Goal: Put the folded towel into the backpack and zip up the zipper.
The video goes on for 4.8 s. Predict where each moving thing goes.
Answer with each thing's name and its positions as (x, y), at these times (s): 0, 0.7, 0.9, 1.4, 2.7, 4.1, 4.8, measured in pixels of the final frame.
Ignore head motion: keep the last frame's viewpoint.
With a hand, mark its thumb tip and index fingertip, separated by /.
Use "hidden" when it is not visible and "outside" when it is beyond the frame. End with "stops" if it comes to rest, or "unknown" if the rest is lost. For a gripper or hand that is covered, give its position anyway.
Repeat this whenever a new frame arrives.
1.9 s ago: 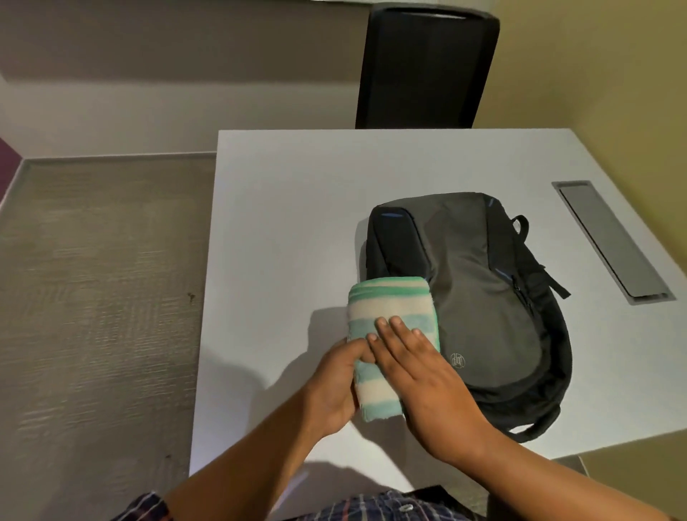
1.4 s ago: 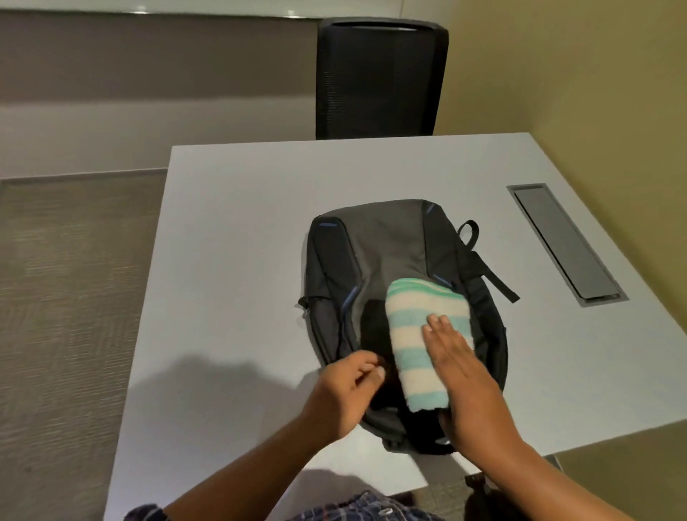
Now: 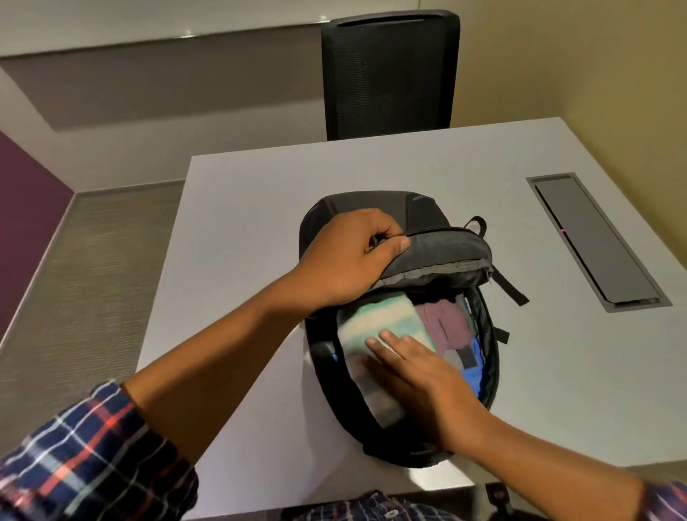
green and white striped folded towel: (384, 349) (365, 332) (364, 333) hidden hidden hidden hidden
black and grey backpack: (397, 312) (349, 300) (344, 299) (352, 305) (358, 321) (363, 323) (370, 325)
left hand: (403, 238)/(402, 248) (366, 242)/(356, 256) (360, 250)/(352, 266) (383, 351)/(376, 364) (350, 391)/(345, 349) (436, 335)/(451, 313) (443, 342)/(453, 322)
right hand: (386, 379)/(366, 348) (336, 366)/(338, 340) (333, 370)/(339, 341) (490, 379)/(513, 340) (356, 369)/(372, 324) (466, 348)/(467, 356) (421, 451)/(425, 453)

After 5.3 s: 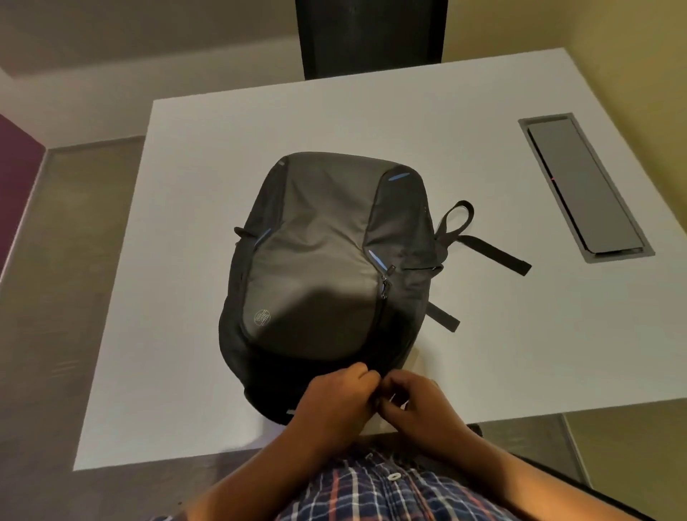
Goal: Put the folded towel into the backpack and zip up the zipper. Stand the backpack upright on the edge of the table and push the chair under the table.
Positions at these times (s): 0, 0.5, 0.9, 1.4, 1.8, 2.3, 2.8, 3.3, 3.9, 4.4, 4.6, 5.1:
black and grey backpack: (325, 279) (327, 280) (325, 278) (334, 284) (306, 281) (269, 283) (272, 294) (274, 301) (220, 262) (142, 209) (147, 202) (161, 292)
left hand: (382, 400)/(377, 393) (375, 388)/(382, 386) (362, 386)/(369, 384) (254, 393)/(260, 386) (242, 376)/(244, 371) (198, 343)/(192, 338) (191, 272)/(189, 265) (205, 256)/(209, 250) (195, 305)/(223, 279) (126, 80)/outside outside (117, 166)/(115, 106)
right hand: (376, 401)/(372, 402) (392, 387)/(362, 345) (391, 367)/(364, 351) (413, 378)/(395, 342) (277, 374)/(282, 332) (280, 378)/(262, 337) (278, 402)/(243, 349) (277, 409)/(249, 354) (201, 334)/(208, 286) (265, 121)/(226, 9) (297, 34)/outside (287, 277)/(265, 181)

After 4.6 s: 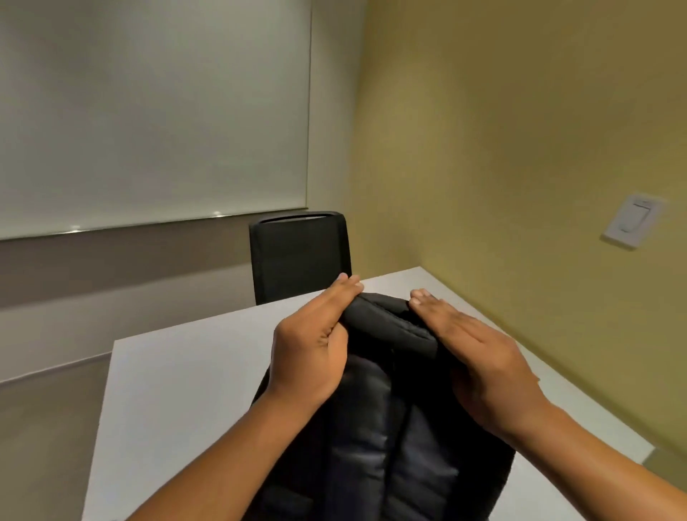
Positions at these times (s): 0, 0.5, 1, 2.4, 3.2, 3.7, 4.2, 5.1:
black and grey backpack: (384, 419) (349, 499) (341, 504) (619, 341) (624, 330) (619, 316) (613, 315) (594, 325)
left hand: (329, 322)/(356, 280) (298, 407)/(287, 367) (276, 416)/(274, 391) (580, 269)/(586, 258) (522, 378)/(492, 362) (480, 459)/(460, 407) (480, 456)/(463, 405) outside/(499, 501)
right hand: (453, 336)/(420, 295) (418, 455)/(423, 392) (432, 452)/(414, 416) outside (568, 441)/(546, 398) (551, 402)/(532, 372) (551, 405)/(532, 373) outside/(618, 517)

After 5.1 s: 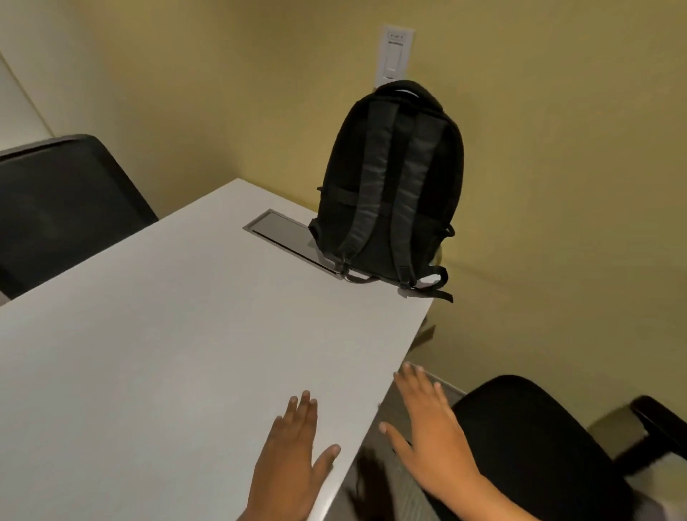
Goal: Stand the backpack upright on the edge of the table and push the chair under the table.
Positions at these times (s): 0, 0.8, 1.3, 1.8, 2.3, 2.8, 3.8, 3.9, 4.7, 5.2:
black office chair with armrests: (542, 457) (542, 457) (542, 457) outside outside outside outside outside outside outside
left hand: (336, 441)/(313, 395) outside unknown
right hand: (380, 417)/(396, 362) outside outside outside outside outside outside outside outside outside

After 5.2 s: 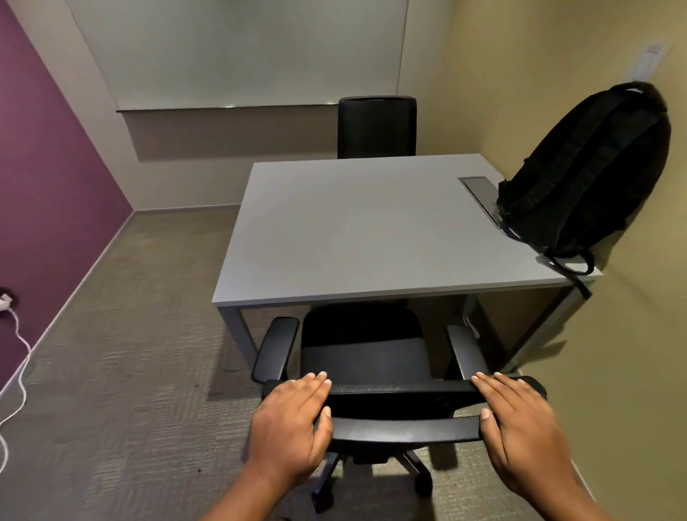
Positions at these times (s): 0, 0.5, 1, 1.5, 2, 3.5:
black office chair with armrests: (381, 392) (384, 389) (379, 369) (367, 318) (386, 304) (374, 285)
left hand: (325, 413)/(329, 393) (316, 401)/(324, 382) (314, 367)/(321, 353) (313, 310)/(317, 304) (341, 297)/(338, 294) (325, 256)/(321, 240)
right hand: (485, 410)/(476, 386) (479, 408)/(468, 383) (463, 371)/(457, 355) (436, 309)/(434, 299) (450, 287)/(446, 281) (424, 260)/(417, 248)

